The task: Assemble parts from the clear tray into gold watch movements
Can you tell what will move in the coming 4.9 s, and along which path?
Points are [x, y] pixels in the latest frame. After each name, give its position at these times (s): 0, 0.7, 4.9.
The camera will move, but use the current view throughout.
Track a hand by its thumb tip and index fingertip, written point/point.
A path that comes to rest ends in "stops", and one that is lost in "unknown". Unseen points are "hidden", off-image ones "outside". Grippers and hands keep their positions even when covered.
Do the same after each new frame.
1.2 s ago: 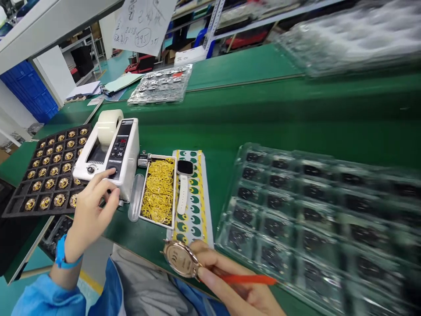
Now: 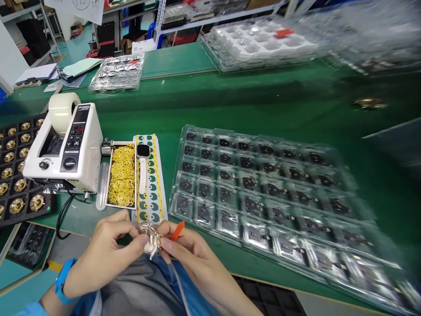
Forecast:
gold watch case: [149, 239] [144, 241] [192, 114]
left hand: [143, 233]/[138, 252] [164, 256]/[163, 235] [105, 217]/[108, 203]

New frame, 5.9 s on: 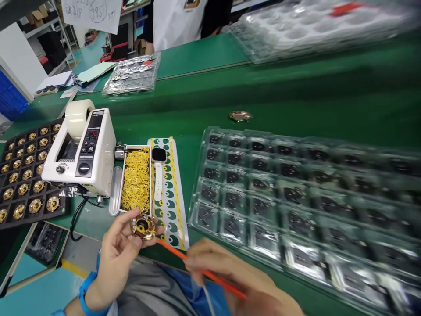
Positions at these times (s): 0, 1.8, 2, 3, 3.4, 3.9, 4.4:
gold watch case: [143, 226] [145, 233] [145, 231] [139, 238] [149, 238] [157, 234] [131, 225]
orange plastic stick: [203, 269] hidden hidden [286, 283] [183, 269] [196, 261] [159, 169]
left hand: [141, 235]/[139, 212] [152, 236]/[145, 216] [153, 238]/[146, 217] [152, 235]/[148, 232] [152, 240]/[155, 223] [148, 238]/[151, 215] [127, 228]/[128, 211]

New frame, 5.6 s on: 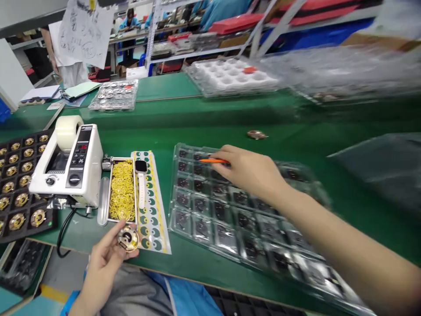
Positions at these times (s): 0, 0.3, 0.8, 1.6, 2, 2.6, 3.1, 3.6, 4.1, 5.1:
gold watch case: [128, 238] [137, 237] [141, 240] [139, 243] [137, 240] [143, 253] [138, 246] [139, 249] [136, 251] [129, 257]
orange plastic stick: [214, 161] [196, 231] [173, 239] [160, 247] [155, 247] [168, 255] [175, 277] [170, 271] [168, 268] [166, 287]
watch back cover with flex cable: hidden [166, 225] [151, 237] [144, 238] [140, 237] [145, 251] [139, 244] [139, 246] [136, 249] [129, 254]
left hand: [124, 242]/[123, 220] [133, 247]/[130, 219] [138, 250]/[138, 226] [142, 248]/[139, 232] [143, 240]/[135, 233] [133, 255]/[140, 256] [145, 245]/[134, 246] [141, 251]/[143, 241] [139, 256]/[144, 240] [143, 260]/[130, 257]
right hand: [209, 161]/[208, 169] [167, 221]/[170, 238] [150, 236]/[150, 251] [149, 239]/[146, 250] [146, 237]/[147, 246] [154, 246]/[144, 257] [154, 260]/[140, 252] [150, 251]/[144, 247] [148, 253]/[143, 248] [145, 259]/[143, 271]

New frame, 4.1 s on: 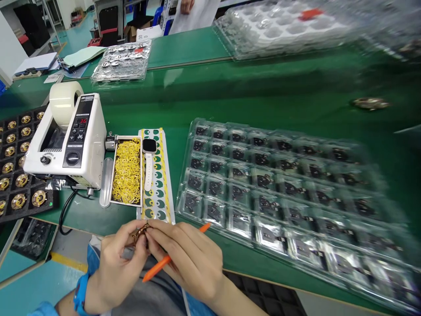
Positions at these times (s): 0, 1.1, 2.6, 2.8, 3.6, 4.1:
gold watch case: [139, 234] [131, 239] hidden hidden [157, 242] [156, 239]
orange plastic stick: [175, 254] [171, 271] hidden hidden [184, 236] [185, 236]
watch back cover with flex cable: [139, 232] [132, 237] hidden hidden [157, 242] [156, 238]
left hand: [142, 238]/[149, 223] [146, 243]/[133, 239] [75, 192]/[79, 202] [105, 214]/[103, 233] [156, 235]/[146, 250] [143, 227]/[136, 233]
right hand: [153, 238]/[147, 232] [149, 243]/[146, 254] unknown

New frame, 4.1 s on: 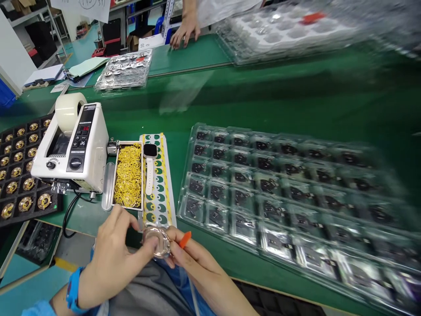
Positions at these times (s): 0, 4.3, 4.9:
gold watch case: [156, 241] [218, 110] [218, 110]
orange plastic stick: [184, 240] hidden [213, 274]
left hand: [143, 229]/[136, 235] [135, 235]/[137, 211] [135, 233]/[135, 208]

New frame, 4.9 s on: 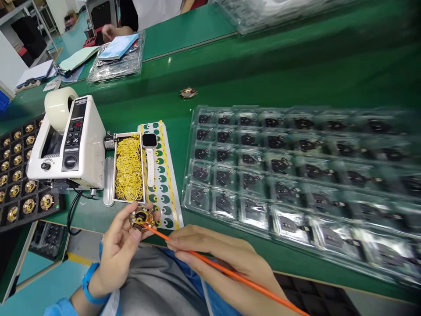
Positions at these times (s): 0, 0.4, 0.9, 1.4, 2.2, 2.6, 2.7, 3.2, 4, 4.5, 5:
gold watch case: [142, 219] [142, 220] [144, 221] [146, 230] [140, 234] [143, 234] [143, 235] [146, 230] [134, 224] [126, 225] [144, 225]
orange plastic stick: [220, 268] [206, 277] [192, 264] [212, 259] [251, 276] [259, 275] [259, 279] [183, 253] [153, 204] [315, 230] [297, 255]
watch back cover with flex cable: hidden hidden hidden hidden hidden hidden hidden hidden hidden [297, 218] [259, 218]
left hand: [137, 229]/[135, 203] [137, 228]/[135, 202] [142, 230]/[139, 204] [140, 232]/[146, 213] [155, 232]/[146, 226] [157, 234]/[149, 229] [157, 234]/[149, 230] [150, 236]/[155, 214] [141, 234]/[137, 213] [131, 224]/[128, 212] [143, 231]/[145, 210]
right hand: [178, 249]/[169, 252] [184, 260]/[168, 263] [162, 239]/[151, 239] [175, 247]/[167, 253] [253, 285]/[198, 266] [256, 270]/[199, 264] [241, 266]/[196, 265] [163, 228]/[155, 227] [143, 196]/[150, 209] [300, 211]/[272, 211] [255, 225]/[247, 225]

